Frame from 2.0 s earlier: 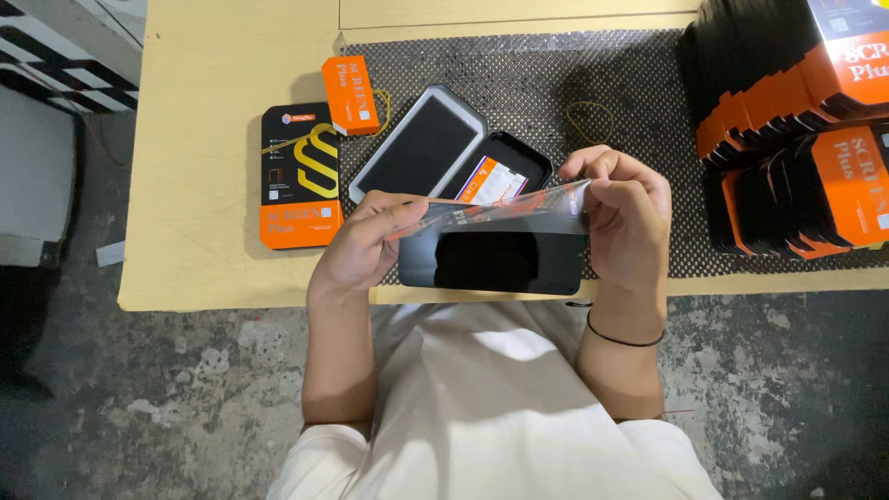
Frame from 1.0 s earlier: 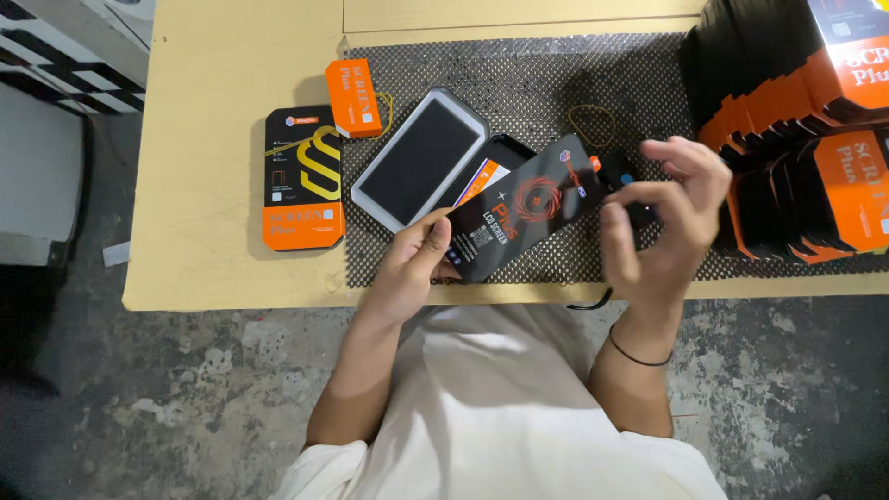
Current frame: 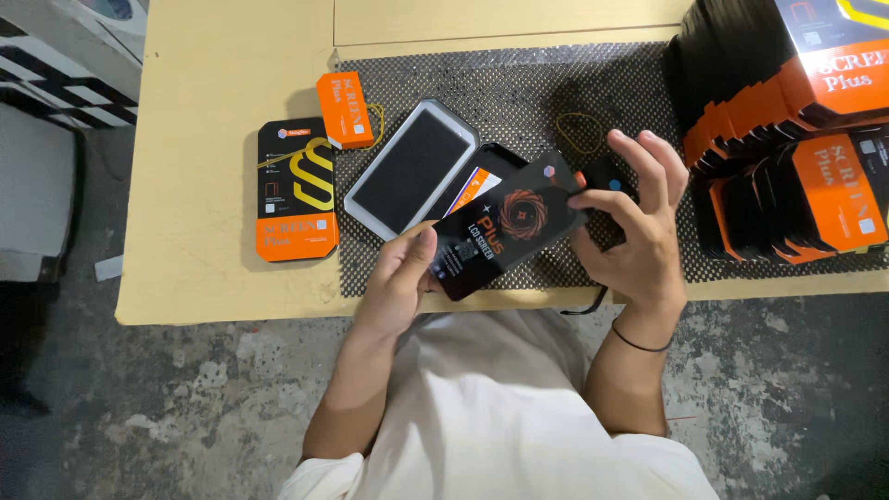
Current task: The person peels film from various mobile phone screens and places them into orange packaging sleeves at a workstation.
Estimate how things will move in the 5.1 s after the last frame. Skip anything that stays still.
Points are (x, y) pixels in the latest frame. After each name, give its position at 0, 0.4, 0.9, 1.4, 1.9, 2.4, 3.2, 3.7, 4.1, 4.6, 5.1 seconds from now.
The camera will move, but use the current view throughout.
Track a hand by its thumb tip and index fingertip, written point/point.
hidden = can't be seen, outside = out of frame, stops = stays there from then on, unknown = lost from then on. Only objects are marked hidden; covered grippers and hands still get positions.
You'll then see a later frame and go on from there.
phone screen with printed film: (506, 225) (548, 271) (530, 213) (528, 195) (523, 194) (521, 191) (525, 182) (518, 185) (517, 185) (516, 190) (482, 240)
left hand: (434, 232)/(455, 248) (445, 234)/(499, 243) (502, 297)/(502, 233) (518, 282)/(513, 301) (484, 270)/(510, 301) (514, 283)/(506, 293) (514, 371)/(515, 365) (530, 369)/(539, 346) (534, 358)/(541, 334) (530, 302)/(546, 288) (507, 282)/(512, 278)
right hand: (584, 213)/(573, 203) (577, 261)/(617, 268) (527, 221)/(524, 215) (522, 224)/(528, 185) (511, 221)/(518, 189) (504, 218)/(516, 187) (522, 199)/(520, 173) (513, 199)/(515, 176) (511, 201)/(515, 177) (511, 210)/(510, 193) (510, 233)/(493, 266)

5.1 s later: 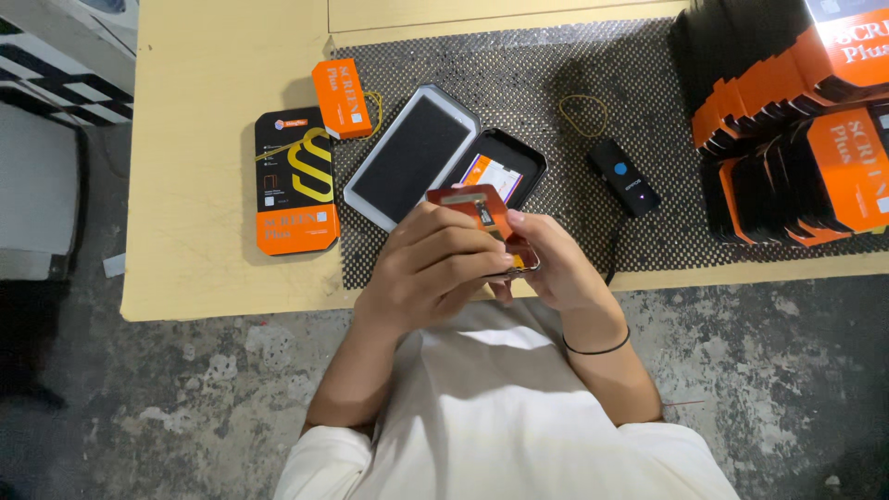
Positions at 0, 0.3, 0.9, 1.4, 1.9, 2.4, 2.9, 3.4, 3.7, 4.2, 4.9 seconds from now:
phone screen with printed film: (482, 229) (489, 238) (534, 173) (481, 179) (451, 166) (430, 145) (425, 144) (422, 146) (439, 158) (510, 206) (532, 230)
black handheld barcode scanner: (624, 176) (624, 176) (624, 176) (617, 178) (611, 179) (583, 237) (608, 253) (608, 251) (592, 187) (593, 169) (597, 173)
left hand: (508, 272)/(513, 268) (508, 271)/(511, 265) (472, 263)/(472, 172) (487, 239)/(489, 193) (496, 238)/(468, 185) (460, 210)/(428, 174) (451, 206)/(421, 170) (451, 205)/(419, 168) (471, 218)/(440, 177) (512, 269)/(502, 222) (494, 314)/(505, 247)
right hand: (512, 221)/(494, 256) (511, 224)/(487, 270) (553, 199)/(528, 163) (559, 180)/(571, 153) (597, 192)/(614, 174) (565, 239)/(577, 228) (595, 249)/(607, 239) (594, 249)/(606, 239) (586, 192)/(599, 180) (569, 196)/(585, 139) (574, 215)/(564, 179)

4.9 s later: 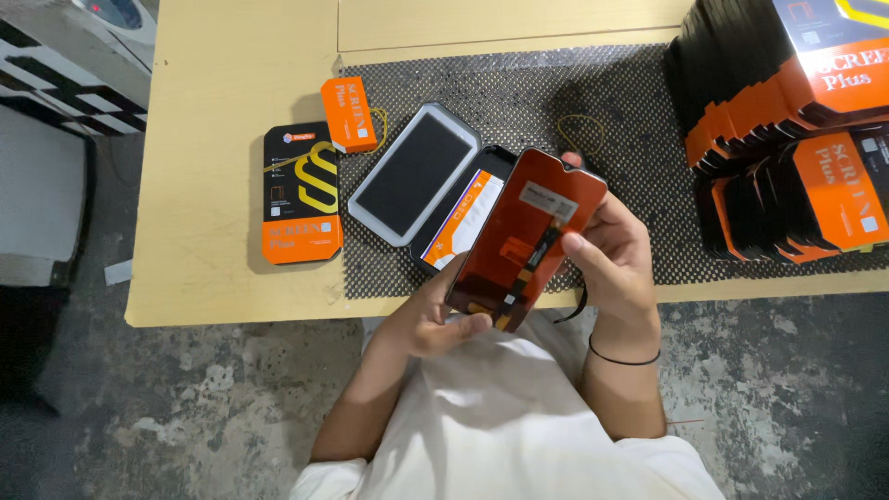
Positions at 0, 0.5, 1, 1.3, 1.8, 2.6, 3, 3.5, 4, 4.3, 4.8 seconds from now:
phone screen with printed film: (528, 240) (559, 288) (508, 195) (486, 206) (479, 218) hidden hidden hidden hidden hidden hidden
black hinged case with yellow logo: (444, 193) (444, 193) (444, 193) (444, 193) (443, 196) (480, 208) (485, 212) (516, 198) (523, 194) (543, 187) (555, 176)
orange Screen Plus sleeve: (349, 115) (349, 115) (349, 115) (349, 115) (349, 115) (349, 115) (349, 115) (349, 115) (348, 112) (382, 142) (437, 219)
left hand: (490, 322)/(502, 257) (476, 317)/(517, 277) (396, 233)/(394, 216) (404, 231)/(401, 216) (369, 197)/(366, 171) (482, 278)/(497, 263) (493, 273)/(463, 211) (468, 233)/(445, 167) (361, 153)/(355, 126) (392, 177)/(389, 158) (475, 268)/(423, 174)
right hand: (567, 226)/(558, 192) (593, 312)/(596, 262) (517, 194)/(565, 143) (490, 208)/(532, 152) (491, 223)/(531, 176) (520, 205)/(546, 172) (518, 205)/(554, 171) (557, 186)/(593, 144) (565, 181)/(603, 140) (584, 176)/(626, 137) (605, 168)/(652, 133)

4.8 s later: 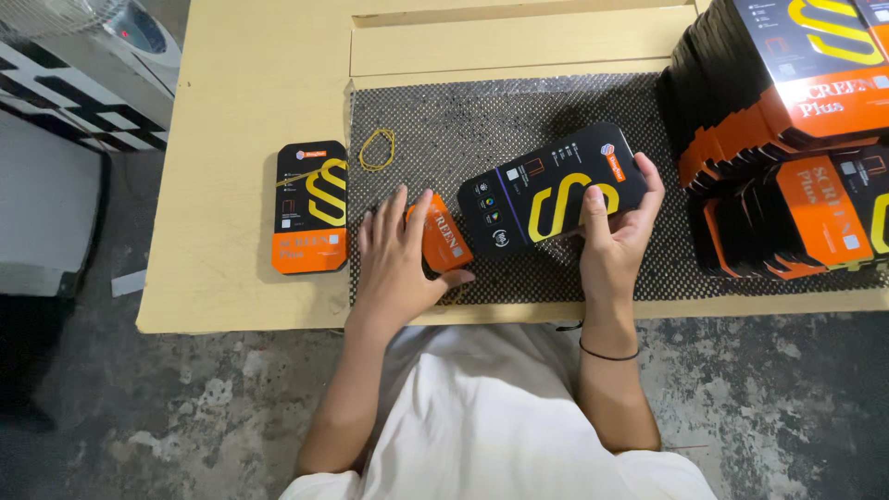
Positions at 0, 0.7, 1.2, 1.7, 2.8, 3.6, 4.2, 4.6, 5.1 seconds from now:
black hinged case with yellow logo: (550, 193) (525, 209) (524, 208) (581, 189) hidden hidden hidden hidden hidden
orange Screen Plus sleeve: (439, 233) (446, 246) (456, 247) (503, 243) hidden hidden hidden hidden hidden
black hinged case with yellow logo: (310, 203) (310, 203) (310, 203) (310, 203) (309, 209) (401, 226) (453, 252) (433, 266) (487, 226)
orange Screen Plus sleeve: (310, 251) (310, 251) (310, 251) (310, 251) (316, 250) (361, 280) (398, 297) (369, 304) (436, 275)
yellow rubber band: (308, 175) (308, 175) (308, 175) (308, 175) (308, 175) (414, 191) (482, 229) (629, 150) (655, 171)
left hand: (475, 281)/(426, 191) (489, 287)/(444, 185) (498, 284)/(462, 185) (554, 275)/(502, 207) (335, 219)/(281, 212) (405, 286)/(375, 242) (444, 320)/(427, 259) (417, 336)/(403, 271) (485, 294)/(451, 236)
right hand: (599, 187)/(642, 156) (576, 205)/(622, 167) (569, 207)/(617, 165) (555, 241)/(620, 184) outside/(887, 284) (463, 237)/(461, 221) (514, 233)/(514, 245) (631, 169)/(634, 176) (531, 230)/(536, 177)

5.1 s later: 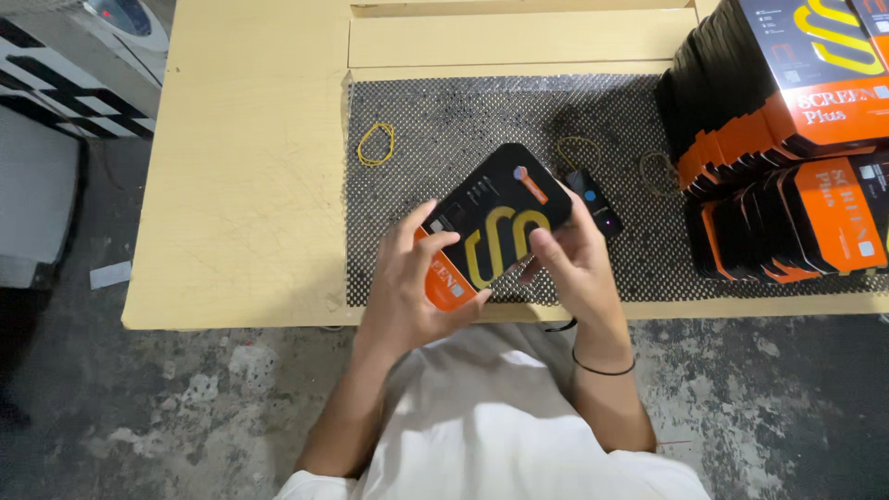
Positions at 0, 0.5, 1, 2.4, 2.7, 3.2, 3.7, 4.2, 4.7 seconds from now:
black hinged case with yellow logo: (490, 226) (518, 216) (516, 223) (445, 213) stops
orange Screen Plus sleeve: (444, 279) (447, 278) (339, 232) stops
phone screen with printed film: hidden hidden hidden (480, 242) (480, 242) (488, 238) (608, 182) (534, 229) (544, 243)
left hand: (489, 297)/(454, 237) (488, 298)/(448, 220) (415, 243)/(379, 190) (411, 216)/(386, 187) (485, 309)/(470, 239) (485, 309)/(469, 239) (469, 290)/(463, 231) (485, 280)/(476, 220) (525, 309)/(519, 270)
right hand: (536, 232)/(541, 178) (567, 215)/(603, 173) (564, 206)/(592, 167) (505, 248)/(529, 211) (513, 221)/(531, 211) (544, 207)/(546, 198) (696, 204)/(706, 178) (614, 209)/(614, 188) (605, 198)/(611, 200)

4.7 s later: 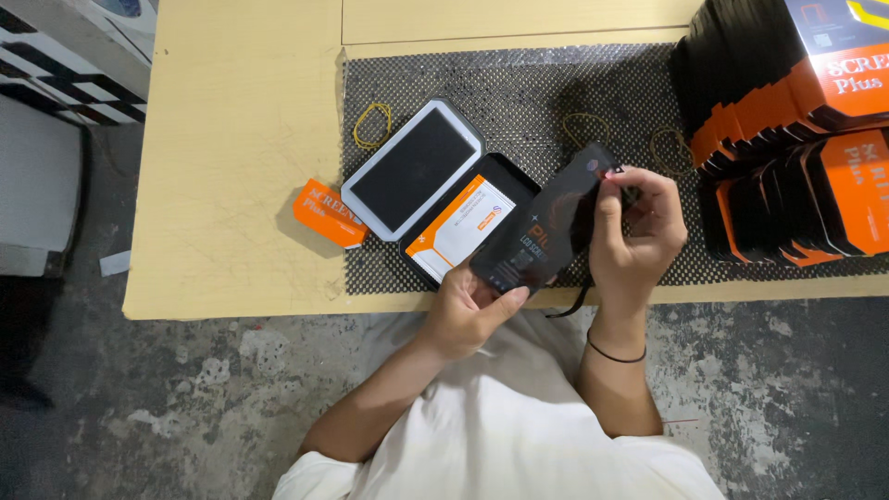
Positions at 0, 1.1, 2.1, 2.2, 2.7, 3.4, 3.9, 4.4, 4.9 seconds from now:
phone screen with printed film: (545, 225) (513, 203) (519, 220) (521, 228) (483, 257) (446, 273) (485, 255) (518, 287) (518, 279)
left hand: (528, 293)/(521, 253) (497, 299)/(480, 275) (506, 344)/(495, 282) (500, 347)/(489, 290) (434, 349)/(426, 323) (393, 333)/(390, 257) (446, 296)/(462, 232) (476, 269)/(501, 261) (479, 241)/(497, 257)
right hand: (611, 175)/(618, 177) (648, 220)/(653, 217) (639, 216)/(656, 207) (646, 226)/(660, 217) (620, 303)/(622, 291) (563, 324)/(566, 315) (577, 256)/(588, 257) (595, 214)/(594, 225) (607, 205)/(607, 214)

